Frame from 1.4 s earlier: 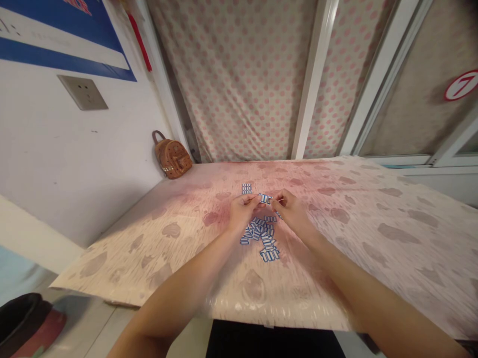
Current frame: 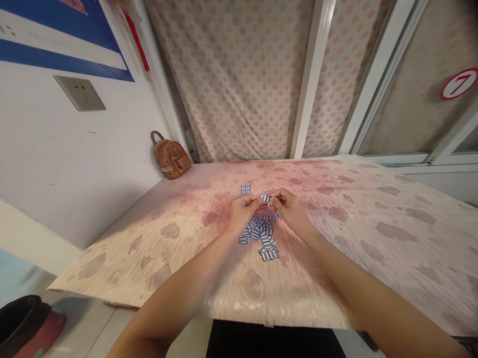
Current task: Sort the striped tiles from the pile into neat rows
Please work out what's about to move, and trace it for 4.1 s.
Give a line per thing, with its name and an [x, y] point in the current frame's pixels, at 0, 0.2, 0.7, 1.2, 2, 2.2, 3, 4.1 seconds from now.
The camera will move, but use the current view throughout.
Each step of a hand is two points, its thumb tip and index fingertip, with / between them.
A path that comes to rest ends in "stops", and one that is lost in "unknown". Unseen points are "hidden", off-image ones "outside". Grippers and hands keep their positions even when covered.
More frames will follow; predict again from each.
stack of blue-and-white striped tiles: [266, 198] [266, 199] [258, 197] [259, 198] [264, 200] [264, 200] [264, 201] [257, 191]
blue-and-white striped tile: [269, 219] [269, 219] [269, 219] [270, 218] [268, 205] [268, 204] hidden hidden
left hand: [264, 199]/[265, 201] [264, 199]/[264, 199] [254, 196]/[255, 198] [256, 196]/[255, 198] [260, 198]/[261, 199] [262, 199]/[261, 201] [263, 200]/[262, 201] [256, 190]/[254, 192]
right hand: [273, 198]/[272, 202] [271, 199]/[272, 202] [271, 220]/[269, 216] [271, 220]/[272, 216] [271, 204]/[277, 213] [271, 204]/[278, 212] [270, 204]/[273, 208] [277, 215]/[281, 213]

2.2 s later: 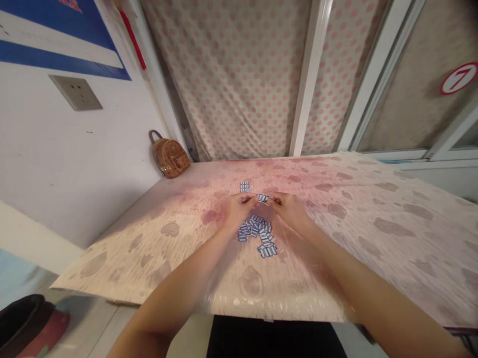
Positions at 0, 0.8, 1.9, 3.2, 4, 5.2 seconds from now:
stack of blue-and-white striped tiles: [263, 198] [263, 199] [256, 188] [264, 194] stops
left hand: [260, 197]/[260, 198] [261, 198]/[261, 199] [254, 187]/[252, 189] [260, 194]/[261, 196] [265, 195]/[264, 196] [261, 194]/[262, 194]
right hand: [269, 201]/[276, 210] [269, 201]/[272, 205] [276, 212]/[280, 210] [273, 194]/[273, 196] [273, 196]/[273, 197] [264, 198]/[262, 187]

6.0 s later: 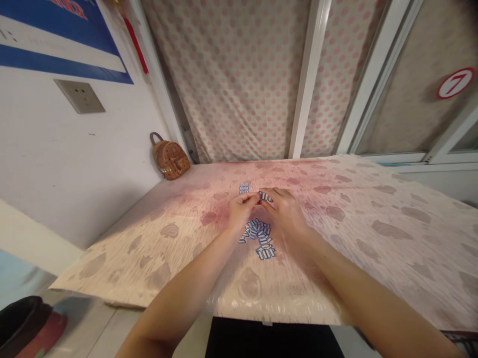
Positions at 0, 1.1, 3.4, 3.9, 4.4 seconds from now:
stack of blue-and-white striped tiles: [266, 197] [264, 197] hidden [234, 183] [234, 184]
right hand: [263, 200]/[259, 192] [270, 196]/[269, 202] [273, 194]/[269, 199] stops

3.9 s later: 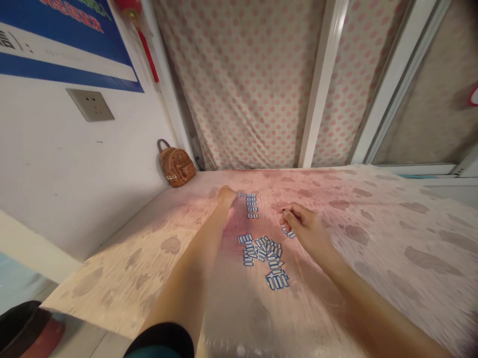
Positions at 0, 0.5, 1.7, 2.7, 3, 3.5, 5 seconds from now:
stack of blue-and-white striped tiles: hidden hidden [261, 217] [270, 218] stops
blue-and-white striped tile: [288, 232] [288, 232] [283, 232] [277, 220] [275, 219] hidden hidden
left hand: [240, 197]/[237, 196] [241, 197]/[238, 200] [259, 217]/[257, 215] [268, 219]/[268, 223] [269, 220]/[269, 224] [273, 221]/[271, 226] [267, 217]/[267, 219]
right hand: [285, 211]/[281, 216] [288, 209]/[285, 216] [286, 233]/[289, 232] [281, 219]/[279, 222] [280, 219]/[281, 222] [279, 219]/[280, 223] [276, 218]/[276, 224]

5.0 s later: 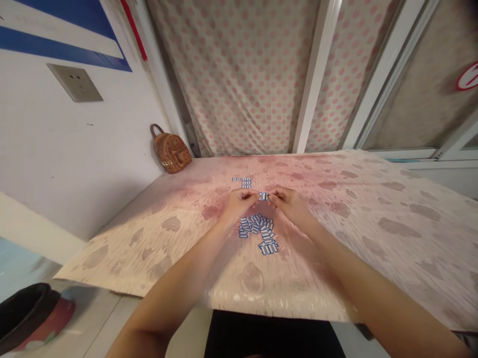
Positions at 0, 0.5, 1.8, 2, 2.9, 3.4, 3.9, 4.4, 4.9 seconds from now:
stack of blue-and-white striped tiles: [264, 196] [255, 191] [256, 194] [256, 193] [261, 190] stops
blue-and-white striped tile: hidden hidden hidden [265, 218] [257, 202] stops
left hand: [261, 195]/[261, 197] [249, 191]/[250, 192] [250, 192]/[251, 193] [250, 193]/[252, 194] [254, 191]/[254, 193] [256, 190]/[255, 194] [258, 191]/[257, 196] stops
right hand: [269, 196]/[269, 202] [269, 224]/[269, 219] [271, 223]/[269, 221] [268, 216]/[266, 216] [259, 208]/[262, 207] [257, 210]/[260, 206] [257, 209]/[261, 206] [258, 208]/[263, 206] [259, 207]/[259, 201]

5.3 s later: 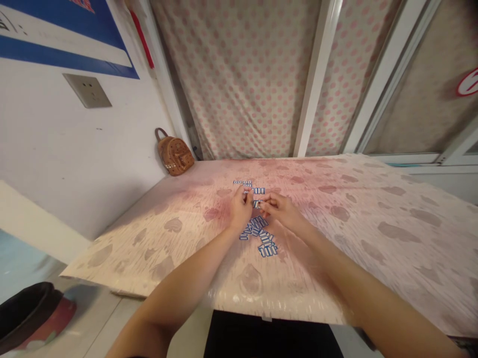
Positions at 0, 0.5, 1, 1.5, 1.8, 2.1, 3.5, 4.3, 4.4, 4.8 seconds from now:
stack of blue-and-white striped tiles: [258, 191] [259, 193] [261, 196] [258, 194] [258, 194] [259, 195] [269, 199] [268, 199] [268, 199] [258, 192]
left hand: [254, 191]/[254, 193] [253, 193]/[254, 195] [255, 195]/[256, 197] [251, 194]/[253, 195] [250, 194]/[253, 196] [251, 195]/[253, 197] [263, 199]/[265, 200] [262, 197]/[264, 200] [262, 198]/[264, 199] [252, 193]/[254, 194]
right hand: [260, 206]/[261, 205] [267, 210]/[271, 212] [266, 208]/[269, 210] [261, 205]/[267, 209] [265, 206]/[270, 208] [269, 209]/[269, 211] [279, 199]/[277, 200] [271, 202]/[262, 195] [271, 202]/[262, 195] [268, 215]/[267, 215]

